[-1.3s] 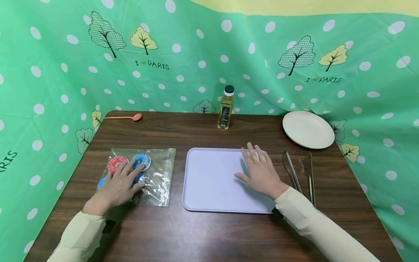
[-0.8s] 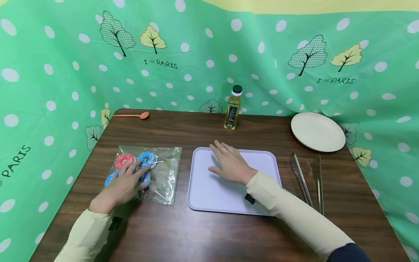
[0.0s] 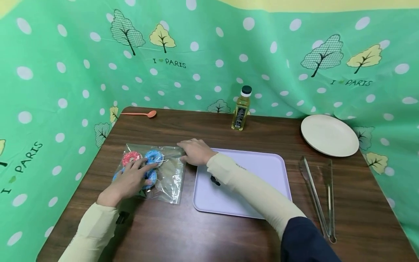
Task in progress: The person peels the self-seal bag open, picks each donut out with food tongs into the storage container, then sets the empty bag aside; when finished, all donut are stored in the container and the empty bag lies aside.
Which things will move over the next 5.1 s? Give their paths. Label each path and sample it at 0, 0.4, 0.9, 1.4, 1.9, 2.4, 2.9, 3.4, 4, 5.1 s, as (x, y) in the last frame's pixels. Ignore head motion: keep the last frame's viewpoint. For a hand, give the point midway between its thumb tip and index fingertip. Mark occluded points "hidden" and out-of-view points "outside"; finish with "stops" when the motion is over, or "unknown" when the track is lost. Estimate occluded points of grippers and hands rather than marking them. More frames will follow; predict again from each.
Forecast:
right hand: (184, 151) (186, 149) (188, 154) (194, 152) (188, 156) (192, 158) (190, 163) (192, 167) (185, 181) (189, 186)

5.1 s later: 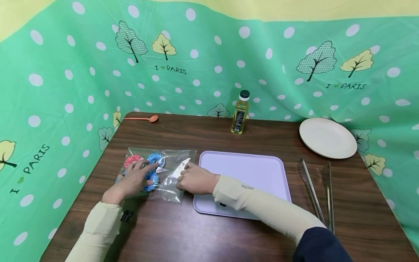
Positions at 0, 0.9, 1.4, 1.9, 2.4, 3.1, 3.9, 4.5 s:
metal food tongs: (320, 196) (320, 196) (320, 196) (321, 194) (323, 198) (325, 199) (280, 169) (243, 171)
right hand: (189, 188) (213, 196) (260, 194) (320, 195) (335, 201) (335, 221) (299, 183) (262, 180)

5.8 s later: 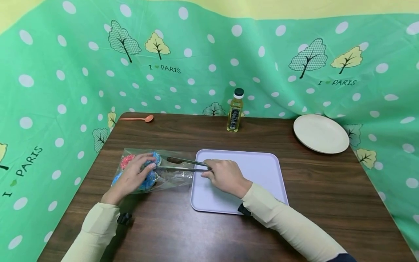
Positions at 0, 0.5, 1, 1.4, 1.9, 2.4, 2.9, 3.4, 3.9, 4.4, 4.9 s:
metal food tongs: (189, 166) (184, 165) (181, 164) (176, 163) (175, 163) (179, 162) (189, 163) (198, 169) (215, 168) (230, 166) (242, 168)
blue sprinkled donut with white base: (154, 159) (154, 159) (154, 159) (154, 159) (151, 159) (155, 159) (161, 160) (167, 165) (182, 162) (198, 158) (213, 159)
right hand: (208, 170) (203, 169) (200, 167) (195, 166) (192, 167) (197, 165) (206, 167) (216, 173) (232, 174) (248, 175) (261, 178)

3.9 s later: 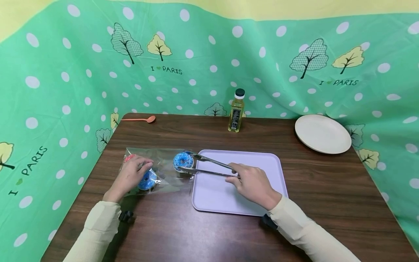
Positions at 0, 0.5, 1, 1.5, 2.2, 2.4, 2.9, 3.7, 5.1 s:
metal food tongs: (216, 168) (231, 166) (243, 168) (250, 169) (253, 169) (252, 168) (239, 166) (206, 175) (181, 179)
blue sprinkled donut with white base: (183, 162) (199, 158) (214, 159) (221, 158) (224, 158) stops
right hand: (233, 174) (249, 176) (262, 178) (269, 180) (273, 178) (271, 176) (259, 174) (224, 179) (199, 183)

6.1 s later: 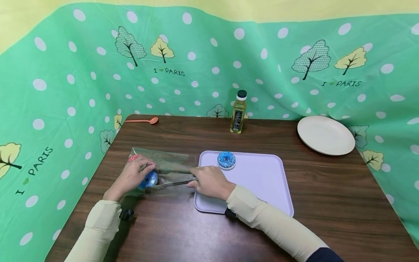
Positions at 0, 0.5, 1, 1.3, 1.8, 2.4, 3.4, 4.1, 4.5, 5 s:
metal food tongs: (177, 178) (190, 178) (200, 176) (211, 175) (230, 173) (253, 174) (276, 177) (284, 179) stops
blue sprinkled donut: (148, 180) (160, 177) (170, 172) (180, 171) (198, 164) (220, 160) (246, 162) (255, 162) stops
right hand: (194, 181) (207, 181) (218, 179) (229, 179) (249, 181) (271, 184) (297, 189) (305, 191) (304, 192) (304, 188)

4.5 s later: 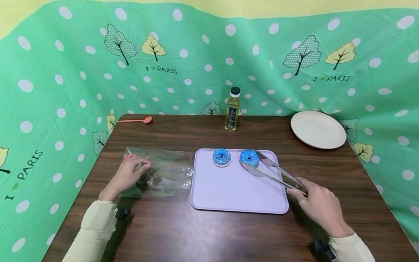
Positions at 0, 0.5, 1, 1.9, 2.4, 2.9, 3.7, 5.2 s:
metal food tongs: (278, 174) (278, 172) (262, 167) (203, 174) (187, 170) (178, 168) (165, 166) (179, 169)
pink sprinkled donut: (130, 158) (130, 158) (130, 158) hidden hidden hidden hidden (148, 162)
right hand: (298, 185) (298, 182) (281, 176) (222, 178) (206, 176) (195, 171) (181, 169) (198, 174)

